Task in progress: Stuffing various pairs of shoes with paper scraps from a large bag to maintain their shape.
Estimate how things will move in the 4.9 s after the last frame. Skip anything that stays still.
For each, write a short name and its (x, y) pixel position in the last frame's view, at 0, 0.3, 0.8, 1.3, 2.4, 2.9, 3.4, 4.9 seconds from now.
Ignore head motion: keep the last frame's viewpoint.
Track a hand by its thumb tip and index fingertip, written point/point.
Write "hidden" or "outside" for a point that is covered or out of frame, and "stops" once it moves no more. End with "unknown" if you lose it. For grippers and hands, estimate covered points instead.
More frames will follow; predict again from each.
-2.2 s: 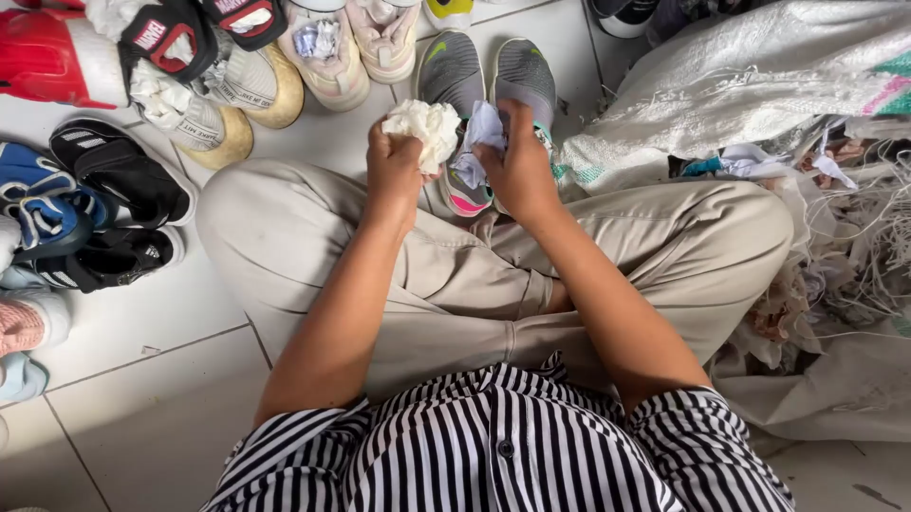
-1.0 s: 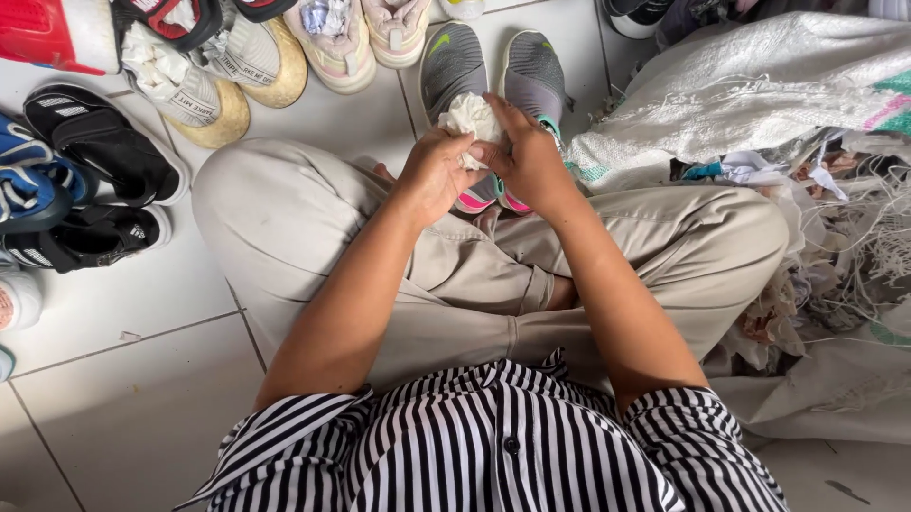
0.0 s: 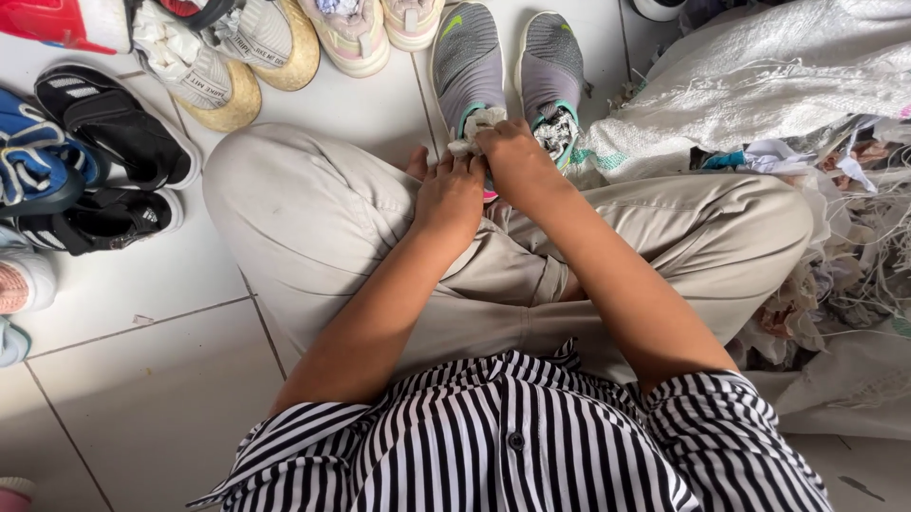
left hand: (471, 183)/(475, 163) (475, 191)/(470, 162) (476, 190)/(474, 160) (463, 173)/(468, 132) (504, 186)/(510, 129) (528, 184)/(535, 157) (686, 191)/(712, 183) (907, 254)/outside
right hand: (490, 157)/(482, 149) (492, 152)/(479, 140) (503, 148)/(498, 121) (492, 145)/(490, 140) (593, 95)/(580, 87) (550, 137)/(544, 140) (850, 269)/(843, 257) (909, 282)/(895, 297)

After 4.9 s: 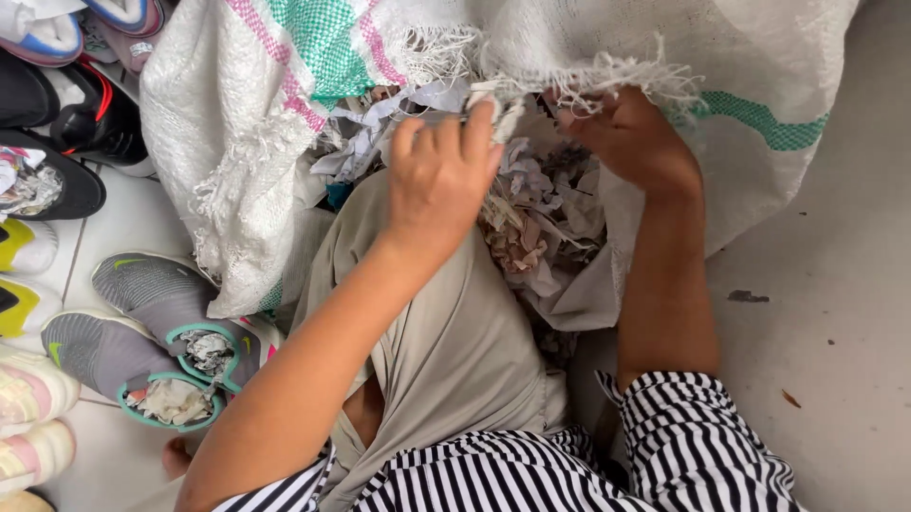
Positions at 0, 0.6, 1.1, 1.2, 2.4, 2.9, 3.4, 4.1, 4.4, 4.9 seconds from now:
crumpled newspaper wad: (494, 108) (308, 282) (120, 486) (104, 501) (119, 440) (122, 440) (122, 434) (160, 386) (144, 405) (151, 406)
lavender-white crumpled paper wad: hidden (603, 150) (377, 304) (221, 372) (132, 418) (153, 400) hidden hidden hidden hidden
left hand: (502, 140)/(484, 105) (317, 299)/(269, 282) (156, 496)/(83, 507) (127, 504)/(82, 502) (104, 464)/(119, 438) (118, 459)/(120, 443) (126, 450)/(131, 436) (174, 405)/(151, 398) (157, 424)/(127, 418) (164, 429)/(125, 419)
right hand: (567, 115)/(589, 118) (603, 170)/(615, 136) (379, 295)/(398, 283) (269, 368)/(236, 350) (146, 428)/(137, 393) (187, 399)/(175, 391) (188, 394)/(178, 389) (192, 363)/(168, 361) (174, 362)/(131, 365) (122, 352)/(110, 372)

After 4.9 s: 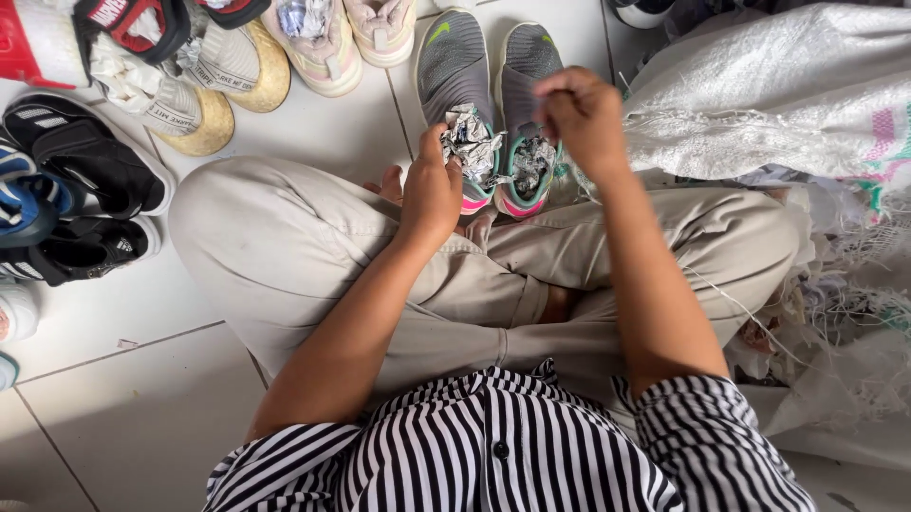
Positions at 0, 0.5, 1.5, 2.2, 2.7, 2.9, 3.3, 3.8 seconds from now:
grey slip-on sneaker with pink heel: (455, 94) (455, 94) (455, 94) (455, 94) (455, 94) (455, 94) (455, 94) (454, 117)
crumpled newspaper wad: (470, 142) (479, 142) (528, 154) (537, 158) (534, 158) (537, 154) (526, 169) (526, 169)
large white woven sack of paper scraps: (804, 149) (804, 149) (804, 149) (804, 149) (804, 149) (804, 149) (842, 175) (893, 165)
left hand: (450, 163)/(443, 127) (463, 144)/(457, 127) (505, 145)/(504, 138) (526, 148)/(513, 144) (522, 187)/(514, 135) (526, 188)/(513, 136) (485, 159)/(448, 123) (470, 172)/(436, 148)
right hand: (555, 102)/(536, 102) (902, 272)/outside (537, 178)/(538, 151) (551, 143)/(560, 125) (530, 163)/(561, 134) (529, 166)/(564, 141) (727, 108)/(692, 139) (732, 106)/(731, 124)

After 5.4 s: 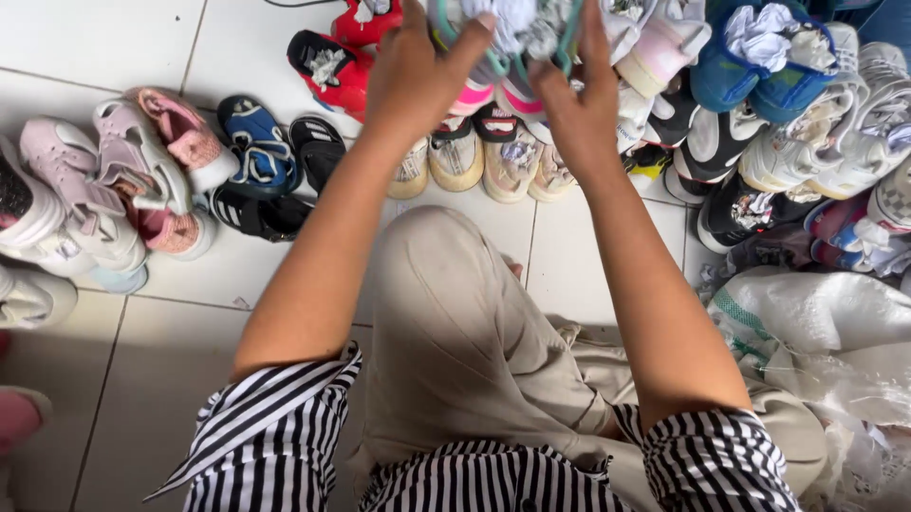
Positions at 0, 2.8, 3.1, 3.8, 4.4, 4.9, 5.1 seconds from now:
grey slip-on sneaker with pink heel: (473, 36) outside stops
grey slip-on sneaker with pink heel: (541, 43) (495, 32) stops
black knit sneaker with pink laces: hidden hidden outside outside outside (195, 124) (569, 165)
black knit sneaker with pink laces: hidden hidden outside outside (23, 135) (554, 227) (658, 237)
left hand: (490, 25)/outside (94, 400)/(77, 391) (53, 342)/outside (24, 243)/outside (37, 246)/outside (245, 214)/(206, 215) (535, 261)/(510, 220)

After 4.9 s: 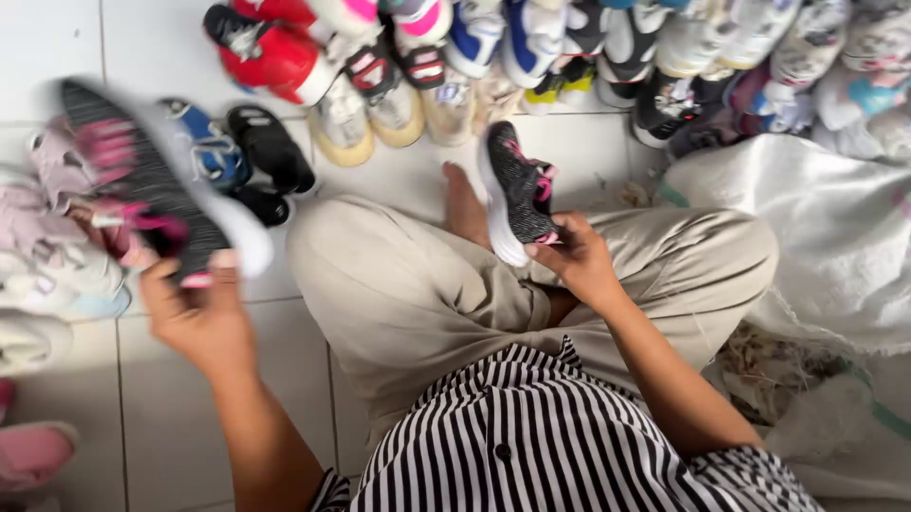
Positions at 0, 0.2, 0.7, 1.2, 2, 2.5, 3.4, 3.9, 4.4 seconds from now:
large white woven sack of paper scraps: (826, 284) (826, 284) (826, 284) (826, 284) (838, 336) (873, 334) (791, 323) stops
black knit sneaker with pink laces: (149, 182) (512, 138) (538, 174) stops
black knit sneaker with pink laces: (518, 192) (612, 178) (577, 183) stops
peach-pink crumpled paper: hidden hidden hidden hidden hidden hidden (827, 302) (865, 297) (860, 241)
left hand: (223, 254)/(187, 265) (507, 232)/(475, 200) (544, 234)/(527, 216) (545, 232)/(532, 201) (846, 265)/(834, 241) outside (813, 271)/(823, 274) (840, 286)/(894, 279) (859, 240)/(866, 221)
right hand: (529, 250)/(540, 231) (597, 235)/(621, 224) (570, 238)/(581, 224) (578, 237)/(591, 206) (895, 409)/outside (850, 299)/(865, 299) (834, 315)/(834, 315) outside outside

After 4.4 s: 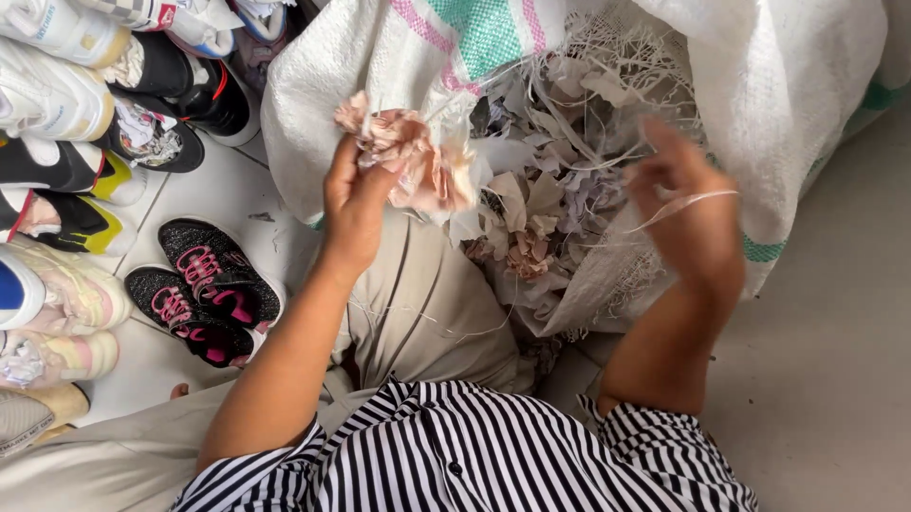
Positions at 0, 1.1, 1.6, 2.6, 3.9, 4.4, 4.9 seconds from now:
peach-pink crumpled paper: (410, 156) (396, 281) (248, 385) (147, 388) (157, 332) (176, 336) (204, 326)
small orange paper scrap: hidden (584, 209) (574, 280) (258, 299) hidden hidden hidden
left hand: (403, 165)/(393, 121) (375, 252)/(368, 227) (223, 371)/(226, 342) (108, 404)/(85, 384) (132, 346)/(117, 333) (195, 352)/(203, 357) (225, 333)/(173, 304)
right hand: (641, 178)/(646, 127) (570, 233)/(591, 201) (573, 329)/(584, 298) (269, 283)/(265, 281) (225, 335)/(183, 290) (211, 359)/(152, 328) (203, 337)/(189, 326)

